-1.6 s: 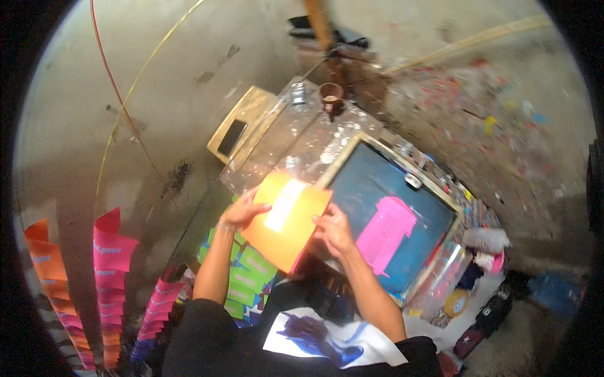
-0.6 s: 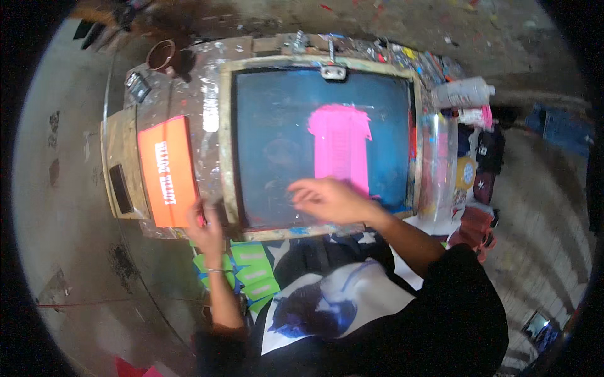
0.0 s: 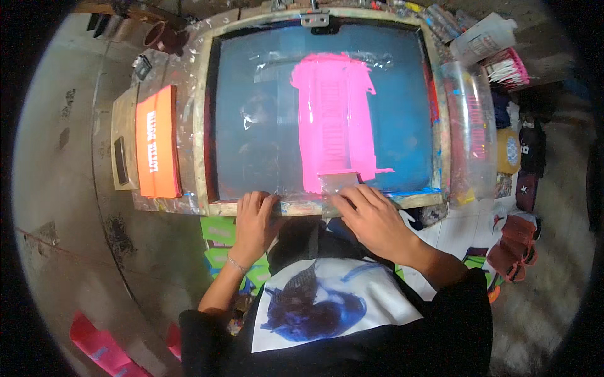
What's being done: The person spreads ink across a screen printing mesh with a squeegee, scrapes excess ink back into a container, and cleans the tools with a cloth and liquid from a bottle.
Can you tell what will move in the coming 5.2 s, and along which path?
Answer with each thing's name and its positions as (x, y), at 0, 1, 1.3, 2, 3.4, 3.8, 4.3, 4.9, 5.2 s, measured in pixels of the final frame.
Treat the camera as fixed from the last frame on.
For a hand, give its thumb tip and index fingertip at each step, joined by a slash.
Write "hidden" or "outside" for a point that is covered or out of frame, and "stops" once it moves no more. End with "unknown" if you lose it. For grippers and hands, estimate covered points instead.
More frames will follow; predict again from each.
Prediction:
small squeegee: (340, 183) (364, 59) (347, 53) (316, 153) (365, 159) (333, 159) (322, 168) (325, 172) (331, 175)
right hand: (352, 217)/(340, 196) (363, 63)/(364, 49) (356, 55)/(355, 39) (331, 152)/(317, 141) (370, 163)/(379, 146) (336, 162)/(347, 144) (327, 172)/(316, 152) (325, 175)/(310, 161) (328, 177)/(316, 170)

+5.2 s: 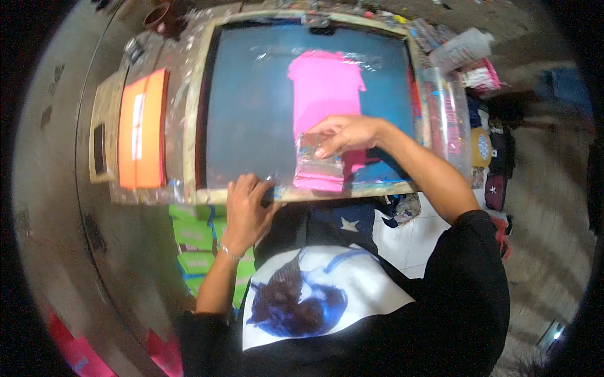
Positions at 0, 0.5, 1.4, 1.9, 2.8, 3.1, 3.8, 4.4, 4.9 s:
small squeegee: (320, 161) (491, 82) (496, 60) (495, 57) (489, 56) (483, 54) (477, 55) stops
thin ink-covered stick: hidden hidden hidden (486, 67) (503, 84) (503, 84) (495, 80) (501, 80) (492, 79)
left hand: (278, 206)/(271, 187) (290, 197)/(293, 155) (497, 64)/(500, 54) (497, 63)/(492, 47) (495, 60)/(488, 43) (483, 58)/(480, 41) (467, 59)/(470, 46) stops
right hand: (318, 162)/(304, 158) (503, 89)/(496, 84) (499, 70)/(504, 60) (487, 72)/(487, 70) (508, 82)/(510, 83) (504, 85)/(506, 83) (500, 91)/(500, 90) (506, 99)/(507, 99) (498, 97)/(498, 95)

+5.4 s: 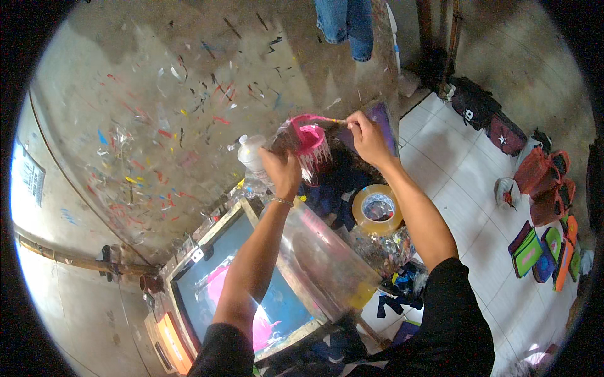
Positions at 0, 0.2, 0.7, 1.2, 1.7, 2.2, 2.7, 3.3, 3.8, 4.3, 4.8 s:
small squeegee: (284, 139) (280, 139) (282, 143) (283, 140) (280, 139) (279, 137) (278, 135) (281, 126) (283, 128) (274, 132) (263, 174)
thin ink-covered stick: (324, 119) (329, 132) (326, 112) (327, 122) (325, 112) (323, 118) (329, 124) (311, 124) (315, 121) (315, 133) (303, 134)
left hand: (289, 150)/(273, 140) (282, 151)/(266, 143) (283, 150)/(266, 143) (285, 149)/(272, 145) (279, 150)/(264, 146) (277, 145)/(263, 144) (280, 147)/(266, 143) (283, 135)/(268, 132) (286, 134)/(273, 134) (271, 137)/(270, 139) (251, 192)/(257, 184)
right hand: (351, 122)/(350, 121) (352, 130)/(350, 127) (351, 107)/(350, 106) (349, 120)/(348, 118) (350, 112)/(349, 111) (342, 116)/(341, 114) (344, 117)/(342, 116) (319, 116)/(316, 117) (324, 112)/(321, 112) (315, 122)/(307, 116) (347, 194)/(352, 186)

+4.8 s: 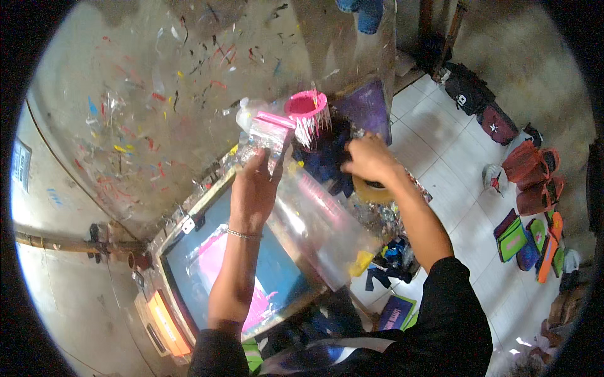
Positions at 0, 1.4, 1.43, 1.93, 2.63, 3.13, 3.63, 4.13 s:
small squeegee: (270, 135) (247, 246) (247, 247) (236, 232) (236, 221) (206, 209) (219, 214) (217, 216)
thin ink-covered stick: (314, 97) (315, 123) (313, 126) hidden hidden hidden hidden hidden
large navy cloth: (326, 165) (326, 165) (326, 165) (326, 165) (335, 175) (327, 179) (336, 180) (336, 180)
left hand: (257, 153)/(263, 146) (234, 260)/(241, 244) (234, 261)/(240, 245) (223, 250)/(229, 230) (222, 238)/(227, 224) (193, 229)/(196, 216) (209, 231)/(206, 234) (209, 234)/(206, 239)
right hand: (350, 161)/(355, 154) (328, 139)/(329, 132) (329, 147)/(330, 141) (360, 146)/(362, 133) (352, 196)/(341, 188) (334, 182)/(337, 171) (354, 145)/(366, 136) (351, 128)/(363, 126)

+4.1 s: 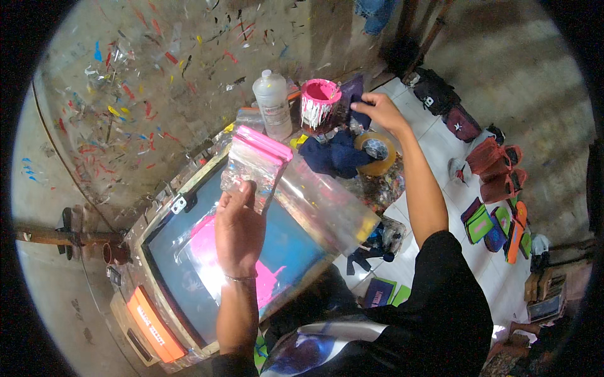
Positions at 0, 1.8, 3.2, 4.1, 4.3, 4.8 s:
small squeegee: (256, 165) (375, 218) (384, 225) (376, 224) (376, 219) (390, 232)
small dark rag: (360, 113) (407, 259) (395, 266) (389, 256) (387, 260) (400, 264)
left hand: (244, 186)/(239, 192) (372, 224)/(375, 219) (383, 231)/(383, 224) (376, 227)/(379, 227) (375, 228)/(378, 224) (390, 239)/(389, 232)
right hand: (354, 108)/(361, 108) (402, 262)/(399, 265) (389, 277)/(394, 273) (390, 258)/(392, 253) (383, 262)/(386, 259) (405, 263)/(405, 262)

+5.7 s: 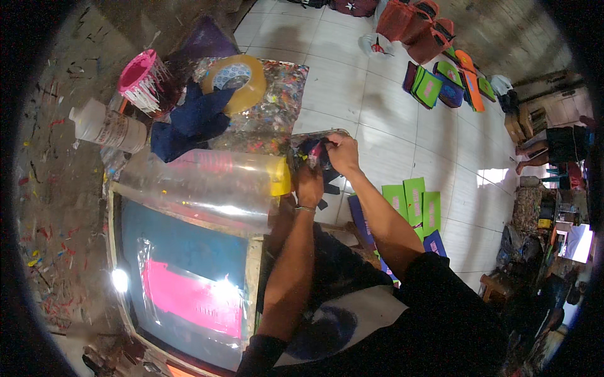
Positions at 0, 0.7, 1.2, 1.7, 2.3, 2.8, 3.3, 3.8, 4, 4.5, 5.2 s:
small squeegee: (314, 156) (319, 159) (317, 155) (326, 156) (323, 157) (322, 159) (325, 162) (333, 159) (331, 158) (330, 164) (333, 159)
small dark rag: (326, 146) (328, 152) (363, 146) (354, 141) (330, 149) (331, 151) (330, 154) (354, 142) (353, 149) (339, 158) (366, 149)
left hand: (320, 167)/(313, 168) (318, 171)/(314, 168) (317, 165)/(311, 161) (330, 167)/(330, 166) (329, 168)/(324, 168) (329, 167)/(329, 168) (334, 174)/(330, 180) (336, 170)/(337, 169) (334, 170)/(336, 167) (332, 176)/(326, 182) (336, 172)/(335, 178)
right hand: (332, 145)/(331, 137) (330, 155)/(329, 150) (363, 151)/(366, 148) (352, 139)/(350, 134) (338, 156)/(334, 146) (336, 153)/(335, 144) (340, 154)/(335, 146) (360, 144)/(354, 137) (358, 148)/(351, 140) (344, 159)/(343, 157) (365, 149)/(363, 150)

